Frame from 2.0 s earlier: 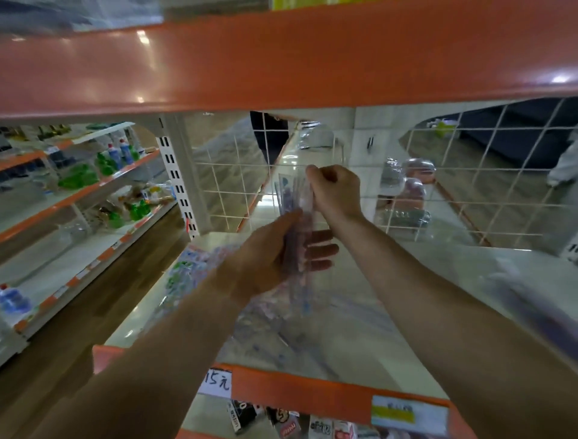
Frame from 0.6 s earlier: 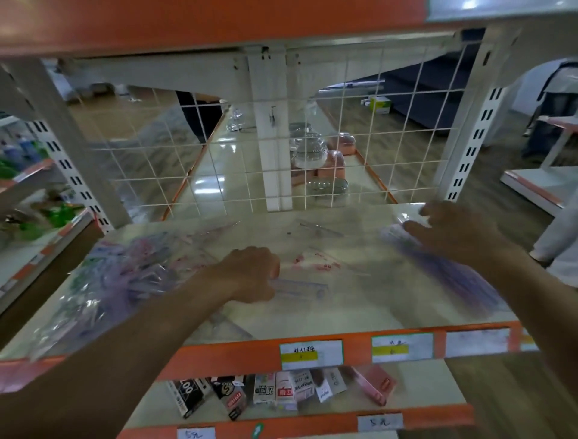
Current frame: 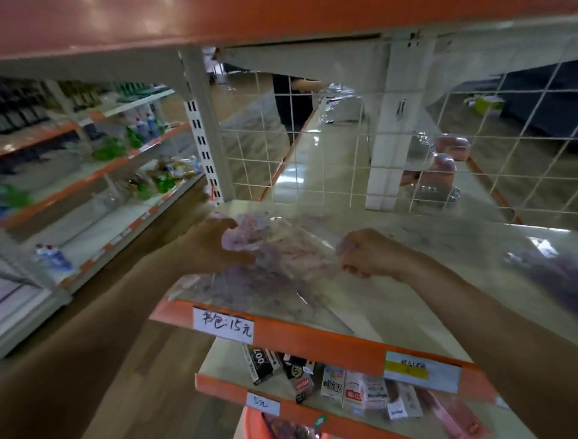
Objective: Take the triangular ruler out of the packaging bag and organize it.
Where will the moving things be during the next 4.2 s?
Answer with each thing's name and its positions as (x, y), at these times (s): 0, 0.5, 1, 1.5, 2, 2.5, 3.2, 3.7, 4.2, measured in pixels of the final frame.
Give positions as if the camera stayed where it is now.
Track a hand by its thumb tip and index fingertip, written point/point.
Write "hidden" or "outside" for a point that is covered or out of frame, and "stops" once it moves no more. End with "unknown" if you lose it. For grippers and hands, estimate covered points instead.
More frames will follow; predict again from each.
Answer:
pile of plastic-wrapped ruler sets: (262, 262) (253, 260) (252, 259) (250, 254) (242, 267) (222, 257) (223, 260) (231, 258) (239, 261)
translucent straight ruler in a sleeve: hidden hidden hidden hidden (268, 186) (148, 247) (158, 272) (165, 267) (190, 215)
left hand: (267, 258)/(257, 233) (237, 265)/(223, 235) (242, 264)/(231, 241) (235, 261)/(227, 240) (253, 208)/(255, 220) (156, 232)/(165, 229) (197, 264)/(194, 268) (195, 262)/(191, 271) (221, 195)/(211, 197)
right hand: (340, 257)/(336, 260) (300, 301)/(314, 288) (271, 271)/(283, 253) (310, 259)/(310, 259) (276, 213)/(271, 225) (212, 305)/(217, 269) (249, 271)/(258, 250) (276, 233)/(273, 228) (245, 214)/(238, 211)

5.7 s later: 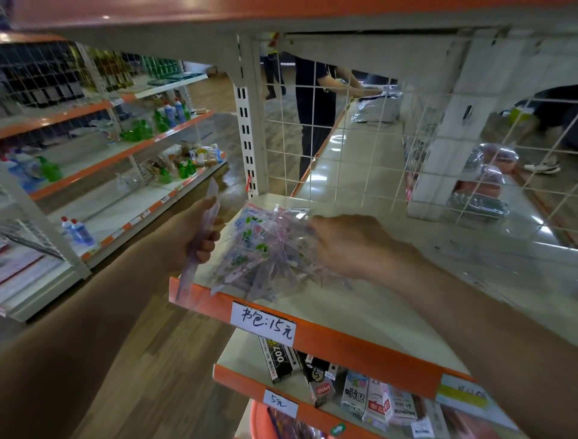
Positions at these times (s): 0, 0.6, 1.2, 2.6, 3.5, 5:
pile of plastic-wrapped ruler sets: (275, 253) (278, 250) (263, 248) hidden hidden hidden
translucent straight ruler in a sleeve: (200, 240) (193, 241) (186, 243) (104, 352) (188, 410) (212, 420)
left hand: (220, 200)/(222, 226) (246, 248)/(230, 236) (213, 219)/(216, 229) (96, 363)/(102, 359) (185, 420)/(184, 420) (217, 433)/(207, 426)
right hand: (318, 235)/(310, 224) (315, 234)/(325, 232) (270, 270)/(282, 247) (100, 357)/(91, 364) (204, 414)/(204, 416) (216, 418)/(220, 411)

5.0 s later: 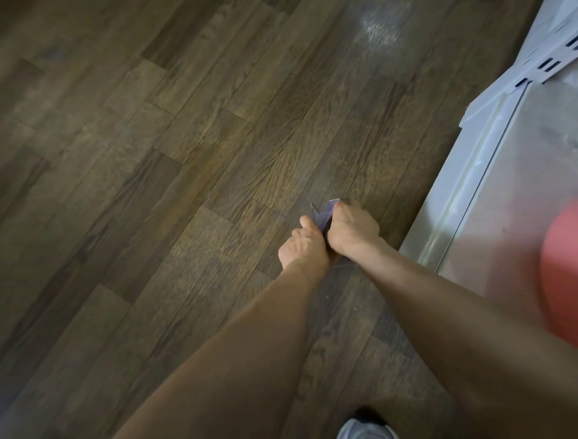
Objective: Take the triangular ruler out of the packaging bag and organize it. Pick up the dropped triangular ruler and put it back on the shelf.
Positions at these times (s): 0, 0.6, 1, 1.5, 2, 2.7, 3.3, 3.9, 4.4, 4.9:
translucent straight ruler in a sleeve: (321, 222) (308, 233) (289, 249) (288, 252) (236, 221) hidden hidden hidden hidden hidden
clear triangular ruler: (331, 243) (328, 249) (310, 259) (305, 256) (293, 238) hidden hidden hidden hidden hidden
left hand: (333, 248)/(308, 231) (311, 248)/(305, 249) (301, 265)/(275, 255) (298, 274)/(275, 249) (231, 228)/(231, 208) unknown
right hand: (331, 221)/(336, 209) (320, 246)/(334, 239) (318, 253)/(311, 232) (318, 251)/(317, 229) (328, 222)/(316, 213) unknown

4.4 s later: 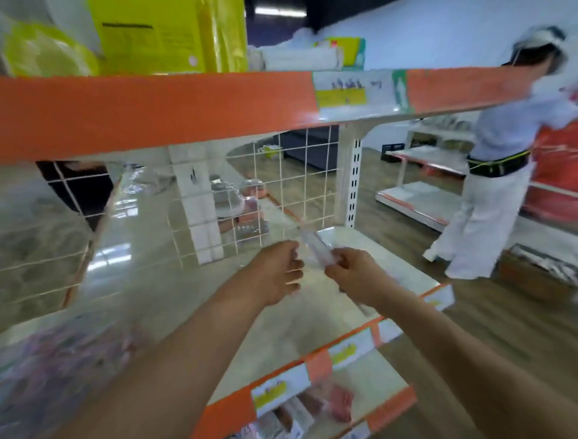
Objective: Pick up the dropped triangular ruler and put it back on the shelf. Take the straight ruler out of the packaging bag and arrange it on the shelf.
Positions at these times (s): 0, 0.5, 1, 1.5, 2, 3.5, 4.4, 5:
bundle of packaged straight rulers: (350, 271) (365, 275) (378, 273) (416, 263) (385, 192) (347, 240) (327, 269) (331, 273)
left hand: (300, 248)/(301, 256) (337, 243)/(340, 245) (362, 231)/(366, 232) (399, 234)/(408, 236) (403, 200)/(392, 182) (343, 238)/(312, 238) (338, 256)/(343, 256) (341, 261)/(342, 262)
right hand: (322, 264)/(323, 267) (358, 247)/(364, 249) (368, 247)/(369, 251) (391, 256)/(392, 258) (377, 208)/(376, 179) (345, 269)/(342, 258) (338, 252)/(333, 263) (347, 255)/(344, 255)

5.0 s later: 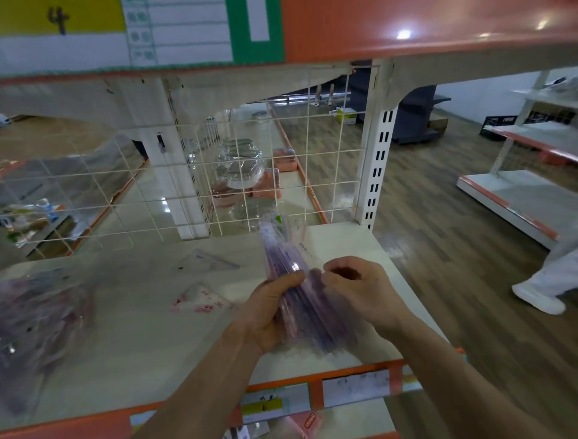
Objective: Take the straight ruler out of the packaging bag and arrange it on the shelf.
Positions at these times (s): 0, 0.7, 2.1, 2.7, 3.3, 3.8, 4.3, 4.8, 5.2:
purple straight ruler in a sleeve: (330, 294) (371, 269) (381, 277) stops
purple straight ruler in a sleeve: hidden hidden (332, 282) (330, 288) (401, 273) (393, 266) (381, 285) (383, 291) (383, 291)
purple straight ruler in a sleeve: hidden hidden hidden hidden (335, 293) (335, 291) (332, 292) (325, 285) (332, 290)
left hand: (310, 278)/(317, 277) (299, 270)/(312, 266) (308, 274)/(311, 263) (312, 277)/(314, 267) (310, 276)/(315, 285) (310, 277)/(318, 280) (312, 277)/(317, 275) (308, 275)/(313, 271) (307, 275)/(308, 265)
right hand: (322, 272)/(319, 271) (379, 260)/(378, 266) (320, 268)/(318, 275) (318, 267)/(317, 275) (393, 252)/(391, 259) (382, 249)/(381, 253) (363, 266)/(373, 262) (334, 255)/(344, 274) (323, 270)/(321, 274)

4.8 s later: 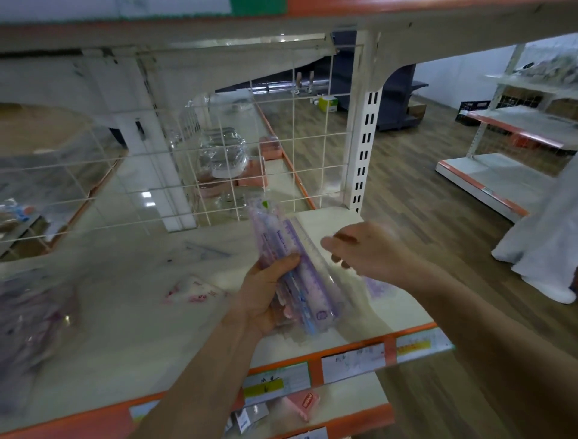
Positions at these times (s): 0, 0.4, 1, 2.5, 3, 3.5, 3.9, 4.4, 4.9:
bundle of packaged straight rulers: (294, 272) (291, 269) (290, 270) (291, 260) (286, 256) (267, 261) (271, 262) (295, 250) (316, 251)
purple straight ruler in a sleeve: (320, 267) (327, 271) (372, 261) (379, 263) (379, 263) (379, 263) (379, 263) hidden hidden
pink-patterned straight ruler in a sleeve: hidden hidden hidden (318, 205) (362, 181) (339, 273) (333, 280) (352, 309) (352, 309)
left hand: (302, 258)/(306, 254) (301, 258)/(301, 249) (298, 257)/(301, 253) (311, 273)/(323, 268) (291, 275)/(314, 254) (279, 247)/(292, 238) (282, 255)/(295, 234) (316, 260)/(318, 251) (333, 264)/(322, 241)
right hand: (326, 238)/(336, 256) (317, 253)/(314, 257) (376, 246)/(377, 258) (336, 172)/(334, 177) (387, 158)/(381, 163) (324, 225)/(316, 229) (322, 275)/(320, 272) (304, 233)/(311, 262) (306, 238)/(295, 243)

